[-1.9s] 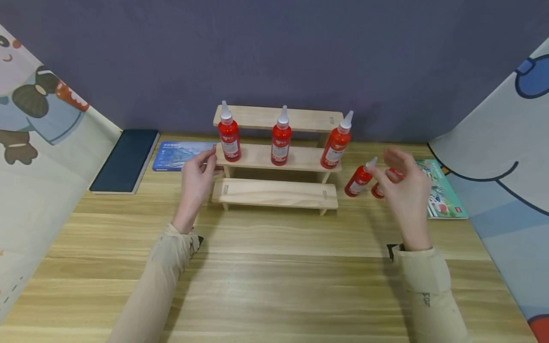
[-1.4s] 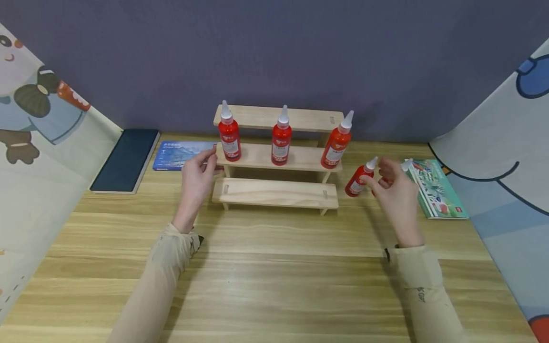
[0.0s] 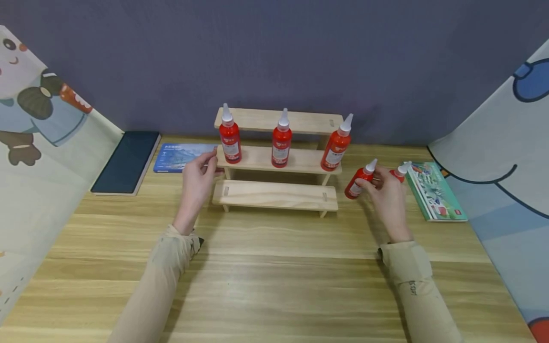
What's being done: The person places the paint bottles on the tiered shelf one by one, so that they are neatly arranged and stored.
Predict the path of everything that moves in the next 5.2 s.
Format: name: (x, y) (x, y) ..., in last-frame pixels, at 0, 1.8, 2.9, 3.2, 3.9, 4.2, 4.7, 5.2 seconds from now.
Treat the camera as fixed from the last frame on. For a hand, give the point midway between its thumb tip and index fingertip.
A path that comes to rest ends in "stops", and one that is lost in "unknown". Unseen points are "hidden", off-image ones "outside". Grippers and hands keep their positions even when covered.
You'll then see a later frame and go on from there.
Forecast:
red paint bottle with white nozzle: (359, 181) (361, 181) (340, 183) (334, 184) stops
right hand: (367, 175) (368, 174) (346, 176) (341, 177) (338, 179) (340, 181) (367, 168) (396, 160)

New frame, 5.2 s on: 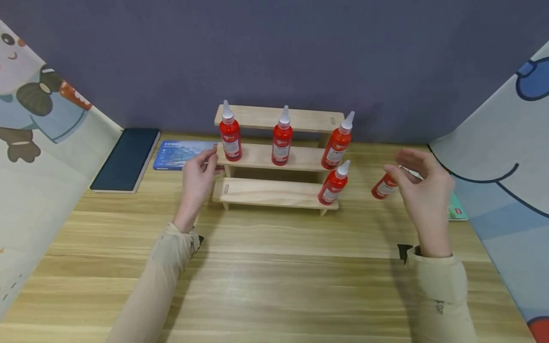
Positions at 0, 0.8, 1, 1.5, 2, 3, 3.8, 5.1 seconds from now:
red paint bottle with white nozzle: (388, 183) (388, 183) (388, 183) (388, 183) (390, 182) (390, 182) (393, 184) (379, 194)
right hand: (397, 158) (424, 161) (421, 165) (408, 171) (401, 173) (400, 178) (405, 179) (391, 190)

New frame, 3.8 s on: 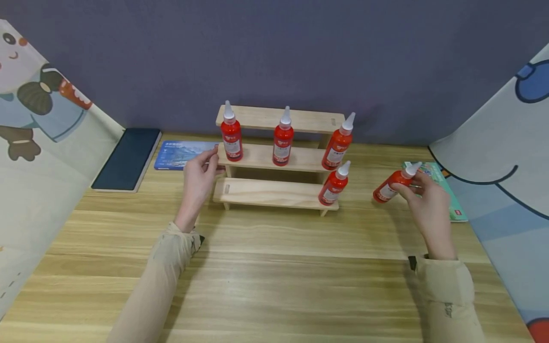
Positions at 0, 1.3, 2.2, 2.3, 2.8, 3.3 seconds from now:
red paint bottle with white nozzle: (394, 185) (381, 193) (341, 197) (335, 197) (311, 198) (290, 192)
right hand: (405, 180) (392, 190) (347, 194) (341, 194) (315, 196) (293, 190)

